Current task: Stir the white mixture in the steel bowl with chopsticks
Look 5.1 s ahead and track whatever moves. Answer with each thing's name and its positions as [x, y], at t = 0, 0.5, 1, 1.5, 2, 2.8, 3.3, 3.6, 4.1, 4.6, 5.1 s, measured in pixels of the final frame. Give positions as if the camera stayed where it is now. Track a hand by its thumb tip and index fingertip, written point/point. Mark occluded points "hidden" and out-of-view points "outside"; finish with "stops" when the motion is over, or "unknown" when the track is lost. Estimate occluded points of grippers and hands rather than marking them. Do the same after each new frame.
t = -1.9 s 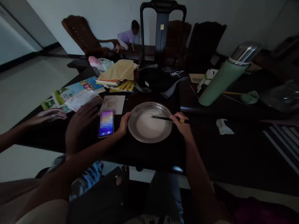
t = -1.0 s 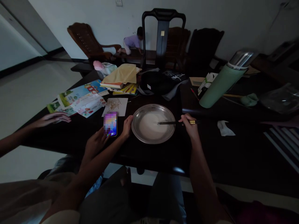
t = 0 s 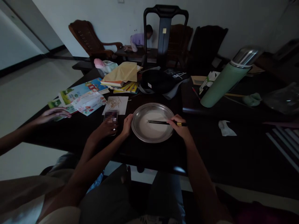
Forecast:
pair of black chopsticks with gold bands: [167, 123] [175, 119] [177, 123] [168, 124] [177, 120] [179, 122] [170, 125] [177, 125] [168, 123] [178, 121] [176, 125]
right hand: [170, 120]/[171, 124] [177, 115]/[176, 121] [180, 114]/[177, 123] [172, 119]/[172, 124] [180, 114]/[178, 121] [182, 114]/[179, 122] [173, 119]/[173, 125] [179, 115]/[177, 124] [172, 119]/[172, 124] [180, 115]/[178, 122] [178, 116]/[176, 124]

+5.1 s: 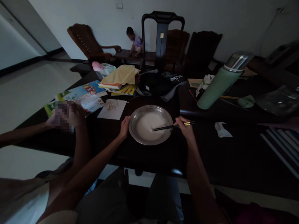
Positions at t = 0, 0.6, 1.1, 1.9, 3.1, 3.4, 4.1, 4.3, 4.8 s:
pair of black chopsticks with gold bands: [173, 127] [171, 123] [176, 126] [174, 126] [167, 128] [175, 126] [172, 124] [165, 126] [166, 119]
left hand: [132, 116]/[131, 121] [133, 115]/[138, 115] [134, 116]/[133, 108] [135, 118]/[135, 109] [130, 114]/[136, 110] [130, 113]/[137, 109] [133, 118]/[135, 109] [135, 116]/[138, 107] [138, 108]/[145, 103]
right hand: [175, 118]/[173, 126] [174, 118]/[173, 124] [177, 117]/[175, 125] [175, 118]/[173, 126] [169, 122]/[169, 127] [176, 118]/[174, 125] [175, 117]/[172, 124] [170, 119]/[168, 125] [169, 114]/[168, 120]

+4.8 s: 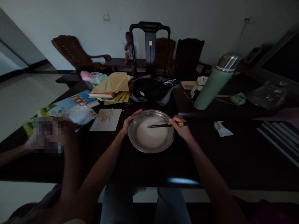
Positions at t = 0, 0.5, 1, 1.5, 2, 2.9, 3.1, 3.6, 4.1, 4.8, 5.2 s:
pair of black chopsticks with gold bands: [167, 125] [178, 126] [176, 131] [169, 130] [171, 127] [180, 128] [169, 128] [172, 128] [176, 126] [168, 129] [169, 132]
left hand: [135, 115]/[142, 110] [54, 122]/[90, 111] [71, 119]/[91, 109] [96, 115]/[108, 110] [139, 115]/[143, 111] [137, 116]/[142, 111] stops
right hand: [170, 120]/[169, 126] [182, 119]/[179, 126] [181, 120]/[179, 129] [174, 124]/[173, 130] [174, 123]/[174, 129] [182, 119]/[181, 127] [173, 124]/[174, 129] [175, 123]/[174, 129] [179, 120]/[178, 127] [171, 125]/[171, 130] [174, 124]/[172, 131]

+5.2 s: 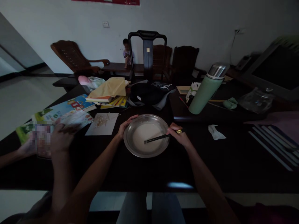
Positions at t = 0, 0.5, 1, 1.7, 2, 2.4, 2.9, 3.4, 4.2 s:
pair of black chopsticks with gold bands: [165, 136] [164, 133] [166, 133] [167, 136] [173, 133] [170, 132] [172, 134] [170, 135] [172, 133]
left hand: [133, 121]/[138, 116] [133, 121]/[138, 116] [133, 122]/[139, 116] [130, 118]/[138, 114] [130, 118]/[138, 114] [131, 118]/[139, 116] [131, 118]/[140, 116] [131, 118]/[139, 115] [128, 114]/[139, 115]
right hand: [169, 129]/[168, 136] [167, 129]/[167, 134] [168, 129]/[168, 134] [169, 129]/[168, 135] [175, 125]/[173, 133] stops

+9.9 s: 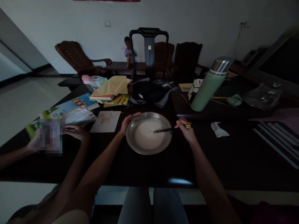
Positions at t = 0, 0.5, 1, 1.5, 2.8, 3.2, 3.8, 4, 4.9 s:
pair of black chopsticks with gold bands: [174, 129] [173, 131] [168, 132] [167, 128] [173, 129] [171, 130] [166, 129] [168, 132] [165, 131]
left hand: [132, 115]/[141, 113] [133, 115]/[142, 113] [113, 114]/[125, 112] [132, 115]/[141, 113] [132, 115]/[141, 113] [132, 115]/[140, 114] [127, 112]/[140, 113] [129, 112]/[141, 112] [132, 115]/[140, 114]
right hand: [174, 122]/[173, 129] [175, 122]/[173, 130] [171, 124]/[171, 131] [169, 124]/[170, 129] [175, 121]/[172, 128] [173, 122]/[171, 129] [168, 126]/[168, 130] [170, 125]/[170, 130] [168, 127]/[168, 131]

